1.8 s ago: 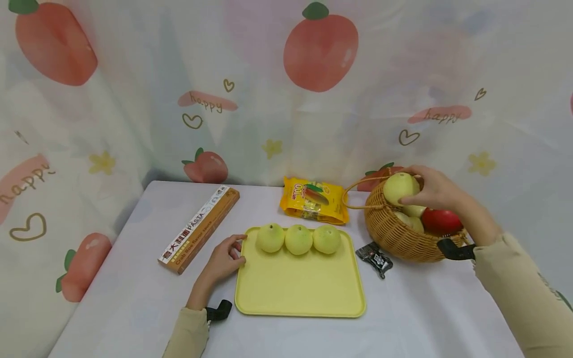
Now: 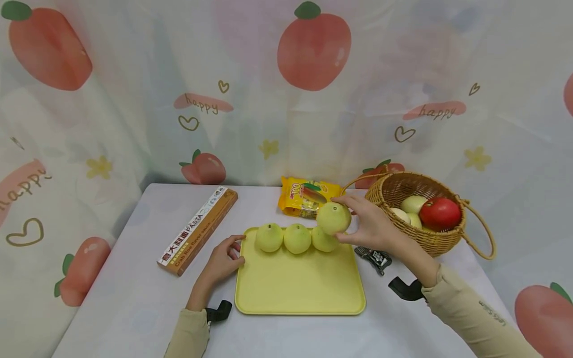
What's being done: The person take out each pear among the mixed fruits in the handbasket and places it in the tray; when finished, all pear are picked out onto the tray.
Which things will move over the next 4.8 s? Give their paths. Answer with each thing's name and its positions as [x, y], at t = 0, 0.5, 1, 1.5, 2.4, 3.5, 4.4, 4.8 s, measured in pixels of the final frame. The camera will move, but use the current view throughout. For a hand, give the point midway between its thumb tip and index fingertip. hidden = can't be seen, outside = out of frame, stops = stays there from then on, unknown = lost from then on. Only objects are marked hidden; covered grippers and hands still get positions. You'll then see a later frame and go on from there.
yellow-green pear: [333, 219] [308, 234] [292, 249] [275, 264] [270, 271] [273, 268] stops
right hand: [343, 218] [318, 234] [303, 249] [285, 262] [280, 268] [282, 266] [308, 233] [331, 213]

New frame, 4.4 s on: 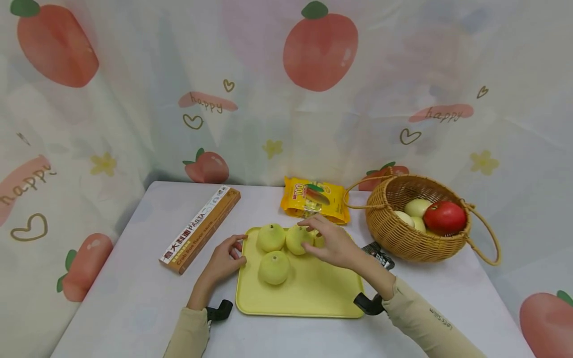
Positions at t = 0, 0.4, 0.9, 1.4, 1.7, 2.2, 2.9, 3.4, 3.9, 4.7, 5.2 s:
pale pink-and-cream peach: [404, 219] [404, 219] [404, 219] [404, 219] [404, 219] [404, 219] [402, 215] [392, 206] stops
right hand: [310, 235] [334, 215] [360, 198] [383, 187] [396, 187] [403, 202] [397, 203] [407, 195] [409, 208] [410, 224] [411, 227]

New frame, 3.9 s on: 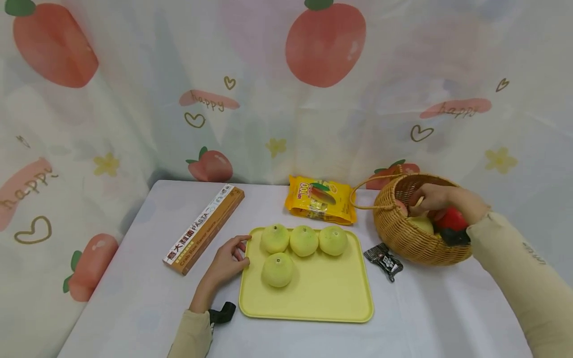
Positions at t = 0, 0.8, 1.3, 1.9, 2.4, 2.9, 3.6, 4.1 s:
yellow-green pear: [421, 226] hidden hidden [420, 222] [417, 215] [422, 210] [420, 204] [398, 220]
right hand: [419, 209] [420, 226] [421, 229] [420, 218] [422, 208] [423, 206] [426, 195] [406, 211]

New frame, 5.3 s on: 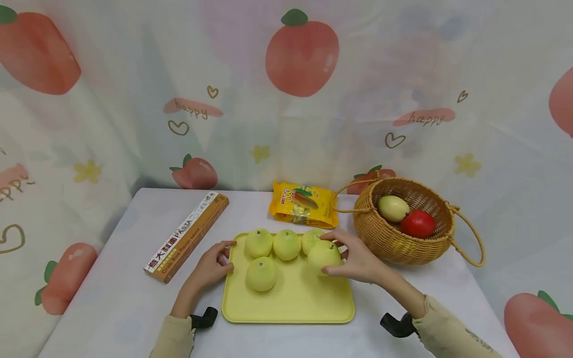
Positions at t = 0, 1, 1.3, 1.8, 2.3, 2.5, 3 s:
yellow-green pear: [324, 258] [306, 273] [303, 279] [295, 278] stops
right hand: [330, 253] [313, 270] [310, 275] [303, 273] [301, 272] [303, 270] [323, 249]

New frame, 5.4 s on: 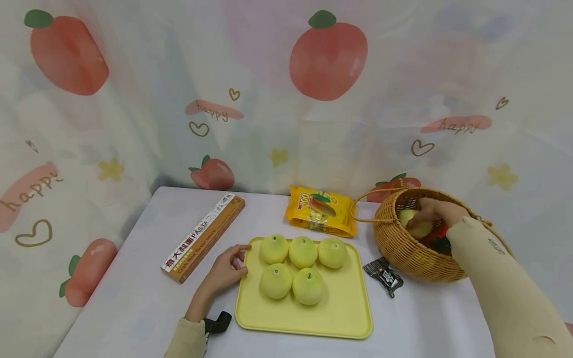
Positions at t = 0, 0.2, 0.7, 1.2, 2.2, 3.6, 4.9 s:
yellow-green pear: [415, 223] [414, 223] [415, 214] [419, 210] [405, 227] [352, 282] [342, 289]
right hand: [422, 215] [421, 216] [422, 212] [423, 207] [415, 226] [360, 281] [352, 287]

